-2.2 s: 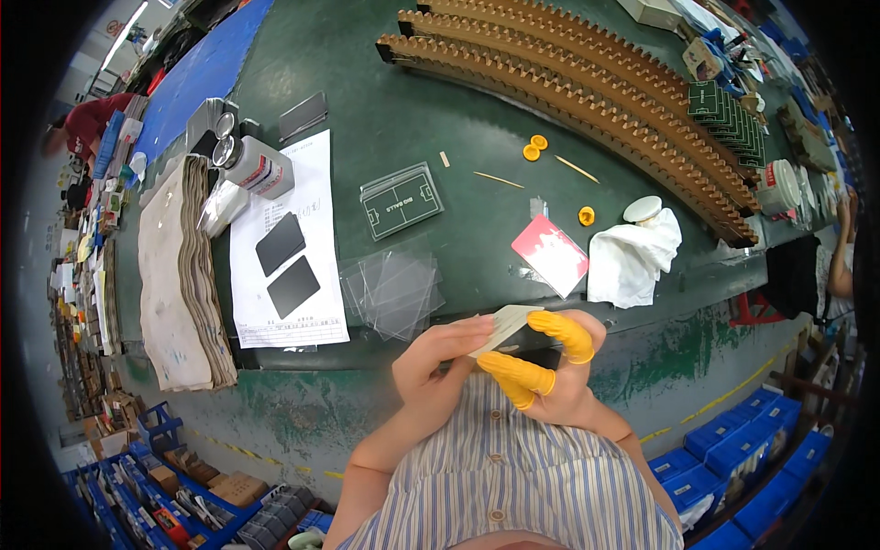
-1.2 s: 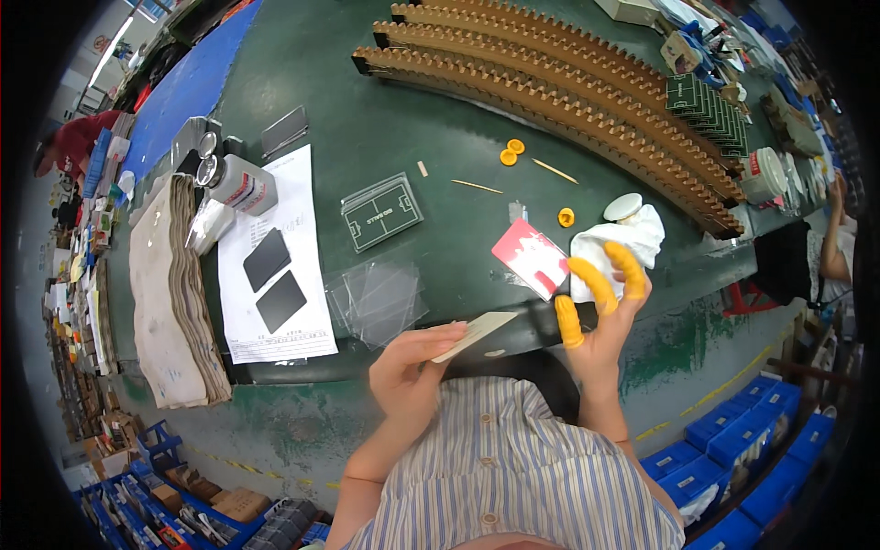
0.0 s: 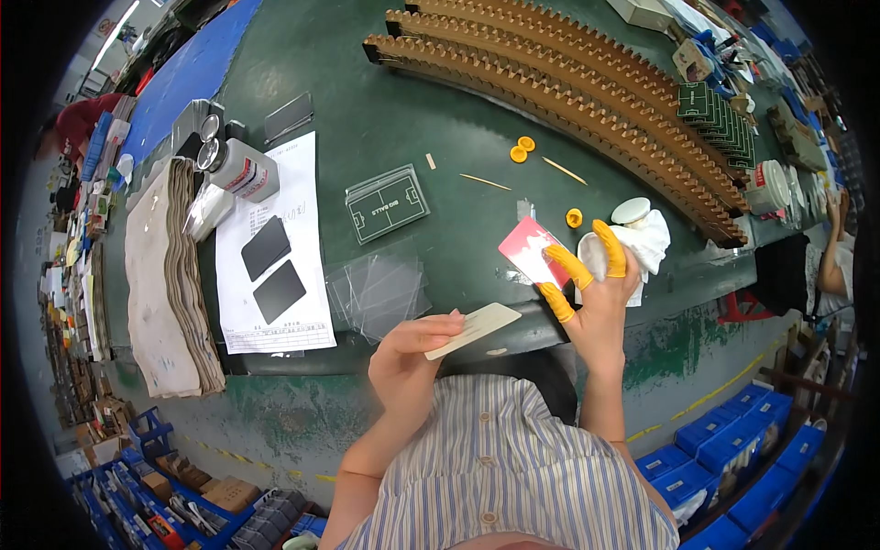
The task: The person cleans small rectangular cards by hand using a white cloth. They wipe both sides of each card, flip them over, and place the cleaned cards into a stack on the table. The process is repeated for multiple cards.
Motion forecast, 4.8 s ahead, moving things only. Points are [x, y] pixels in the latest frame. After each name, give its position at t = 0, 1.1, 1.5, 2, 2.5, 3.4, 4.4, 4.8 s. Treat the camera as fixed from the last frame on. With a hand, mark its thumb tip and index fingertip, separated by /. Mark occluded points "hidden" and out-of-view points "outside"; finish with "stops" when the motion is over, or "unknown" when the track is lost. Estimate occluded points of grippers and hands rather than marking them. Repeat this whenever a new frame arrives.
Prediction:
right hand: [548, 285]/[560, 255] [500, 363]/[505, 335] [504, 359]/[508, 332] [523, 347]/[529, 319] [519, 343]/[523, 317] [516, 343]/[519, 319] [505, 347]/[503, 325] [527, 333]/[530, 310]

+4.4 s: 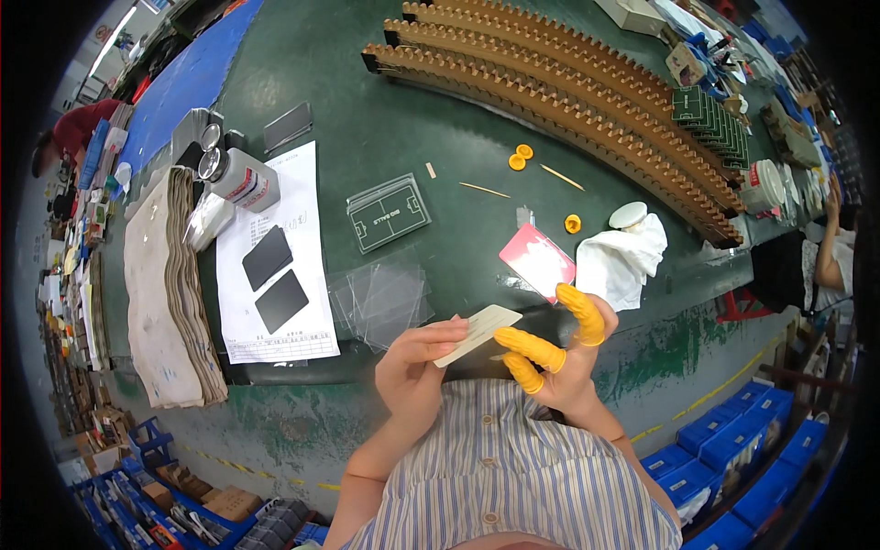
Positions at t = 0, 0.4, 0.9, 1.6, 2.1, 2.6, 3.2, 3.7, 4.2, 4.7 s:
pale rectangular card: [480, 333] [477, 334] [471, 332] [460, 333] [448, 329] [448, 332] [455, 332] stops
left hand: [451, 349]/[450, 350] [453, 347]/[444, 351] [447, 345]/[437, 346] [438, 340]/[423, 345] [428, 338]/[413, 342] [426, 342]/[408, 346] [435, 343]/[417, 346] stops
right hand: [508, 353]/[505, 331] [529, 337]/[531, 315] [526, 337]/[525, 316] [519, 343]/[522, 314] [550, 293]/[567, 262] [542, 292]/[558, 262] [510, 374]/[519, 332] [505, 373]/[511, 329] [506, 386]/[511, 334] [493, 384]/[496, 336]

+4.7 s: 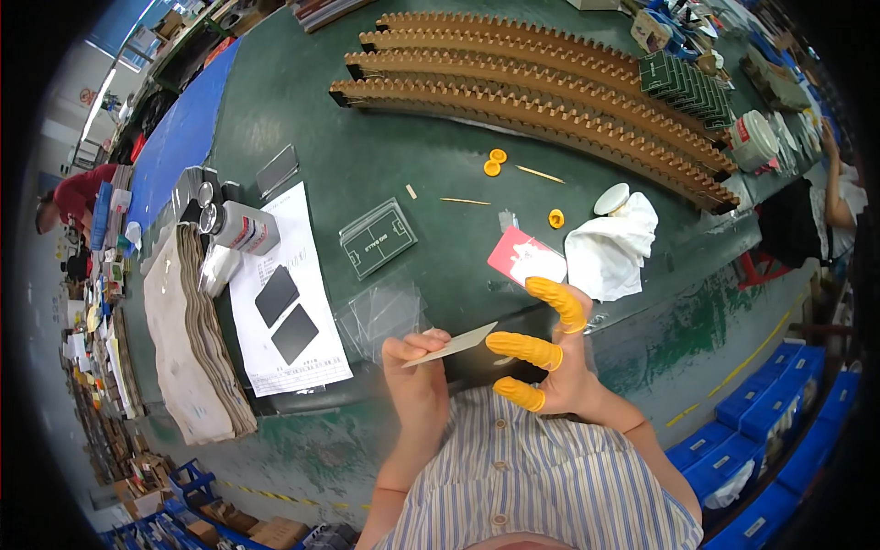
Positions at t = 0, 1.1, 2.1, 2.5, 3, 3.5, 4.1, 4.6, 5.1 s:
pale rectangular card: [454, 344] [448, 344] [448, 343] [449, 344] [439, 344] [444, 343] [455, 342] [474, 339] [479, 341]
left hand: [433, 353]/[418, 357] [430, 357]/[412, 364] [429, 356]/[416, 361] [430, 356]/[416, 362] [423, 353]/[408, 360] [425, 353]/[412, 358] [440, 357]/[425, 360] [455, 358]/[444, 358] [456, 363]/[452, 361]
right hand: [493, 388]/[489, 341] [499, 371]/[497, 334] [495, 359]/[491, 329] [499, 353]/[497, 322] [527, 316]/[537, 279] [537, 282]/[549, 253] [541, 282]/[550, 254] [511, 379]/[513, 347] [486, 386]/[480, 360]

